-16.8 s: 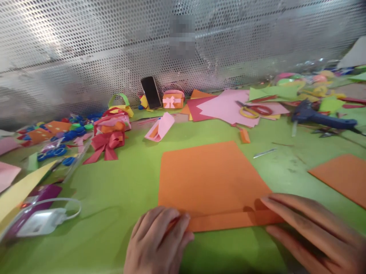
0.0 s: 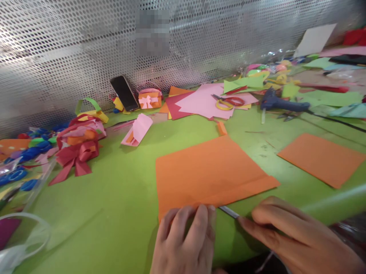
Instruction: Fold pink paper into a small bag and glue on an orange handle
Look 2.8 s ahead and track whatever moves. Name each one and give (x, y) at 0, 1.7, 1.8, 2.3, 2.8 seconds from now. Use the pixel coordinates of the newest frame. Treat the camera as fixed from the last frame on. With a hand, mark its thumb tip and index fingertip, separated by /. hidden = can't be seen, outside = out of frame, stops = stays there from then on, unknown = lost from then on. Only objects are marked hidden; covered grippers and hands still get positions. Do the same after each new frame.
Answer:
slim silver craft knife: (233, 215) (237, 210) (236, 210) (222, 215) hidden
left hand: (230, 264)/(212, 209) outside/(204, 213) outside/(203, 214) outside/(195, 215) outside/(185, 222)
right hand: (254, 224)/(248, 238) (250, 210)/(272, 220) (248, 210)/(271, 220) (234, 214)/(259, 225) unknown

